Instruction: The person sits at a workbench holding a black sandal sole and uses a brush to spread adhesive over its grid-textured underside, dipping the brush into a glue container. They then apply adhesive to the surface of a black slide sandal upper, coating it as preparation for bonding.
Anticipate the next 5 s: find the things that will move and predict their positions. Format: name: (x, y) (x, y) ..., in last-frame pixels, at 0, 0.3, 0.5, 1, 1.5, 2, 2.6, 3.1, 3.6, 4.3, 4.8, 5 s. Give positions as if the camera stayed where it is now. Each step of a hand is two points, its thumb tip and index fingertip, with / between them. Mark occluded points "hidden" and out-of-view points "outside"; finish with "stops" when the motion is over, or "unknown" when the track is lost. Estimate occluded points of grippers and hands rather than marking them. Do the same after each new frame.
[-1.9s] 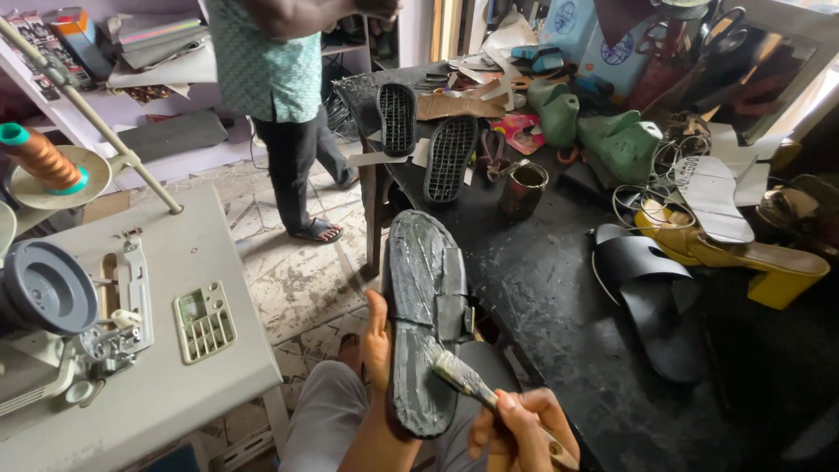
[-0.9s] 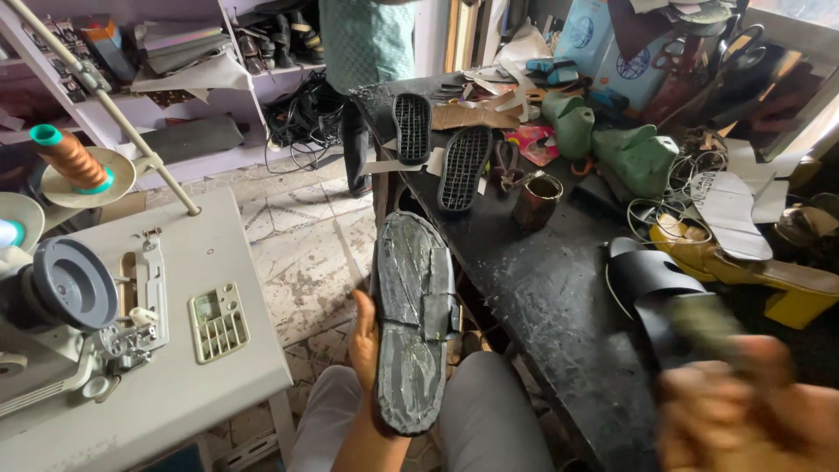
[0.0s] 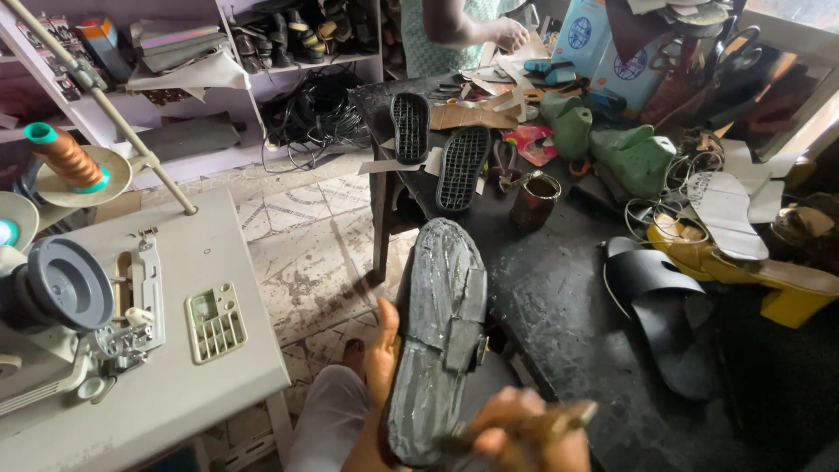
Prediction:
black slide sandal with glue-coated underside: (437, 341) (441, 343) (452, 337) (458, 341) (451, 324) (407, 318) (399, 305) (382, 290) (404, 308) (406, 310) (412, 316) (417, 318)
wooden-handled glue brush: (522, 429) (483, 418) (514, 352) (551, 332) (507, 354) (619, 198) (619, 112) (500, 258) (477, 353) (487, 365) (555, 359) (511, 368)
left hand: (380, 298)/(438, 295) (389, 301)/(449, 299) (396, 302)/(460, 305) (405, 303)/(457, 292) (395, 293)/(453, 293) (360, 289)/(407, 275) (357, 275)/(399, 269) (360, 261)/(374, 250) (383, 279)/(411, 281) (390, 273)/(420, 295) (355, 278)/(409, 268) (353, 291)/(407, 284)
right hand: (479, 423)/(488, 421) (463, 408)/(470, 403) (481, 369)/(485, 364) (545, 322)/(521, 331) (478, 373)/(483, 369) (646, 188)/(613, 212) (621, 105)/(625, 111) (466, 271)/(483, 259) (428, 370)/(458, 354) (427, 403)/(471, 366) (499, 383)/(533, 354) (443, 391)/(494, 362)

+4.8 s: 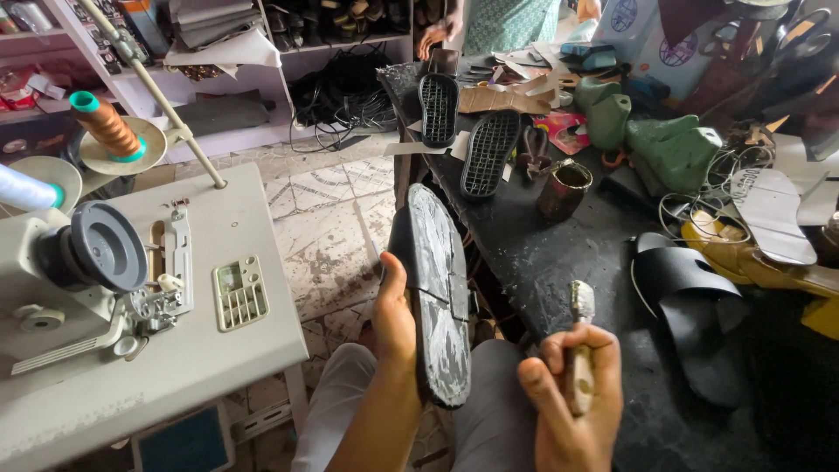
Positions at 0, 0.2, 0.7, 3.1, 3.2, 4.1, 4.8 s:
black slide sandal with glue-coated underside: (437, 294) (441, 297) (432, 303) hidden hidden hidden (479, 315)
wooden-handled glue brush: (581, 346) (535, 352) (521, 365) (610, 122) (616, 120) hidden (536, 371)
left hand: (383, 253)/(436, 246) (379, 266)/(433, 262) (373, 274)/(416, 258) unknown
right hand: (521, 365)/(559, 339) (464, 369)/(516, 345) (459, 383)/(504, 361) (618, 105)/(629, 116) (601, 114)/(619, 122) outside (502, 382)/(513, 371)

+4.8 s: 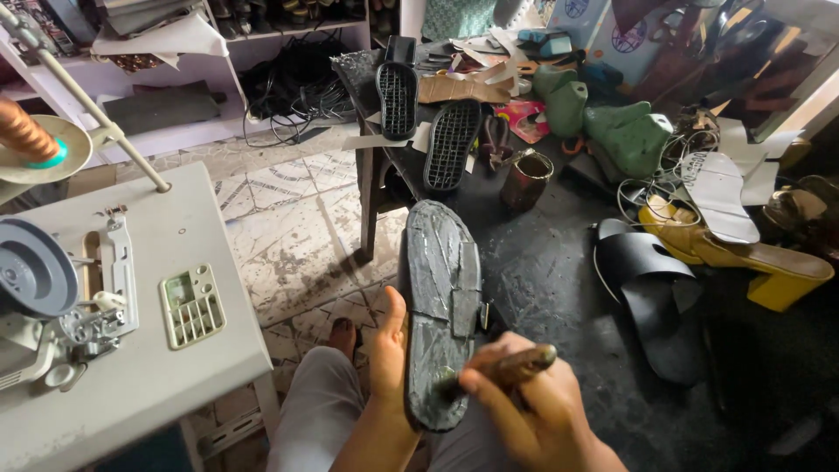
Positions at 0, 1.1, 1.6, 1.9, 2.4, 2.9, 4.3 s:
black slide sandal with glue-coated underside: (442, 315) (425, 315) (425, 309) (430, 312) (434, 312) (428, 309) (434, 317)
wooden-handled glue brush: (498, 371) (483, 407) (493, 402) (510, 365) (493, 405) (524, 365) (485, 423)
left hand: (389, 290)/(448, 283) (377, 289)/(439, 291) (370, 286)/(431, 282) (372, 288)/(430, 281) (380, 289)/(440, 282) (371, 288)/(436, 281) (382, 288)/(446, 286)
right hand: (465, 385)/(475, 373) (448, 414)/(458, 407) (466, 401)/(474, 394) (475, 370)/(482, 368) (462, 390)/(469, 386) (482, 353)/(495, 351) (455, 407)/(464, 402)

